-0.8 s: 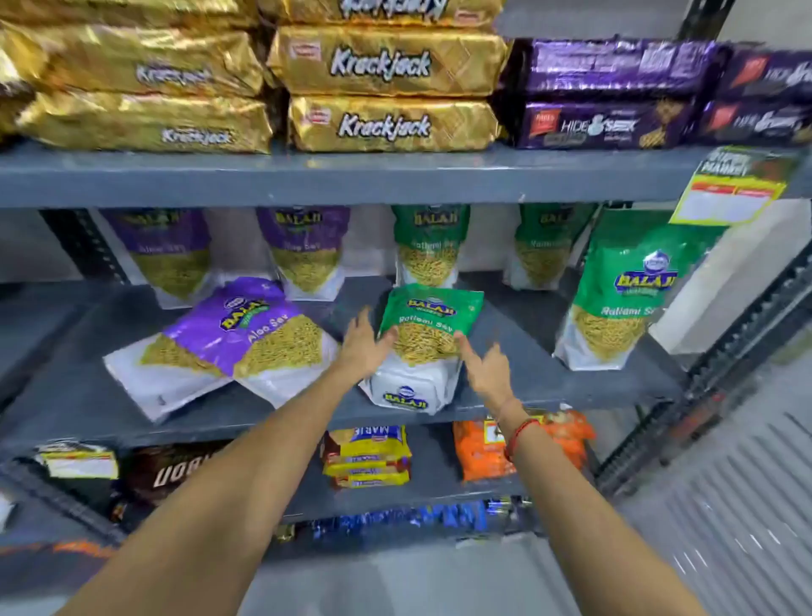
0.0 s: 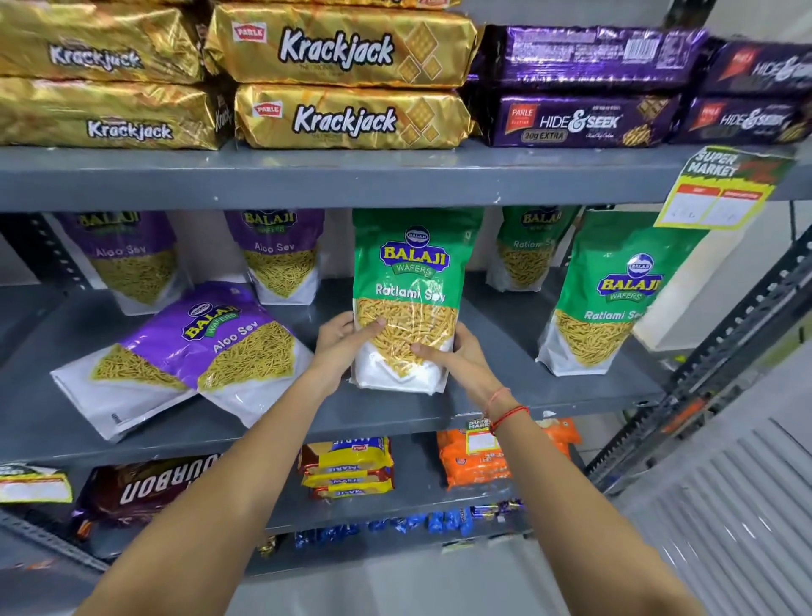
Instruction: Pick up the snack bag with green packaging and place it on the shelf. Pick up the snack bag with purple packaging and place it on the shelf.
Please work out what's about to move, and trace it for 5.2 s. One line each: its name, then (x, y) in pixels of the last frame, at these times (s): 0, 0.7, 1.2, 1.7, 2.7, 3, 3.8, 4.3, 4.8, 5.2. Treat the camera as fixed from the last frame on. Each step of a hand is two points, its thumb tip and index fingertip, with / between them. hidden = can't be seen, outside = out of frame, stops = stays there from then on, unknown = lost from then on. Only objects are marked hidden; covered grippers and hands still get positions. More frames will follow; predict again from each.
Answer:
green Balaji Ratlami Sev bag: (409, 300) (461, 294) (472, 304) stops
purple Balaji Aloo Sev bag: (228, 347) (228, 347) (228, 347) (235, 353) (266, 299) (304, 296) (313, 300) stops
purple Balaji Aloo Sev bag: (117, 381) (117, 381) (117, 381) (117, 381) (117, 381) (117, 381) (138, 361) (121, 375) (78, 324) (75, 313)
left hand: (383, 325)/(377, 321) (438, 341)/(422, 322) (403, 334)/(382, 314) (226, 379)/(224, 416) (273, 370)/(264, 343) (297, 372)/(286, 332) (181, 325)/(163, 311) (113, 378)/(117, 400) (80, 403)/(65, 374) (76, 389)/(51, 359)
right hand: (411, 353)/(425, 327) (462, 351)/(476, 313) (474, 355)/(497, 339) (288, 350)/(314, 342) (300, 361)/(325, 335) (326, 364)/(353, 335) (283, 371)/(282, 382) (144, 385)/(172, 396) (122, 405)/(156, 359) (108, 386)/(144, 344)

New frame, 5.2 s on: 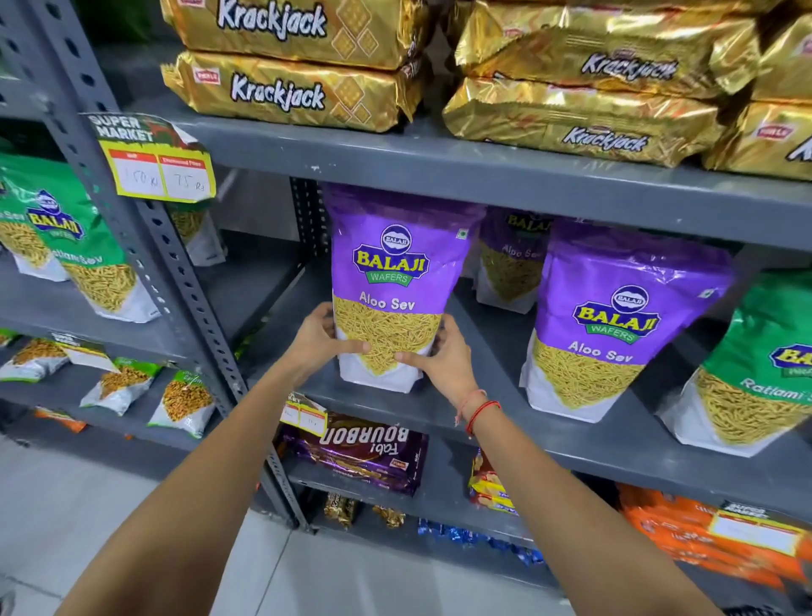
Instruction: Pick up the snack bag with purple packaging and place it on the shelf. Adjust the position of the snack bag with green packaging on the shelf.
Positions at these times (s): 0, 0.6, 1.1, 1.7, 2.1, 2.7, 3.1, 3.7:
purple Balaji Aloo Sev bag: (612, 325) (612, 325) (612, 325) (612, 325) (597, 324) (528, 314) stops
purple Balaji Aloo Sev bag: (390, 285) (370, 280) (348, 277) (329, 280) stops
left hand: (368, 349)/(351, 317) (355, 359)/(348, 334) (337, 359)/(331, 335) (475, 373)/(464, 352) (532, 399)/(520, 364) (487, 390)/(469, 361) (571, 413)/(564, 404) (688, 434)/(663, 401)
right hand: (393, 354)/(422, 323) (381, 369)/(399, 344) (361, 367)/(381, 346) (565, 400)/(592, 406) (561, 395)/(593, 376) (513, 393)/(544, 375) (688, 435)/(725, 441) (731, 428)/(761, 415)

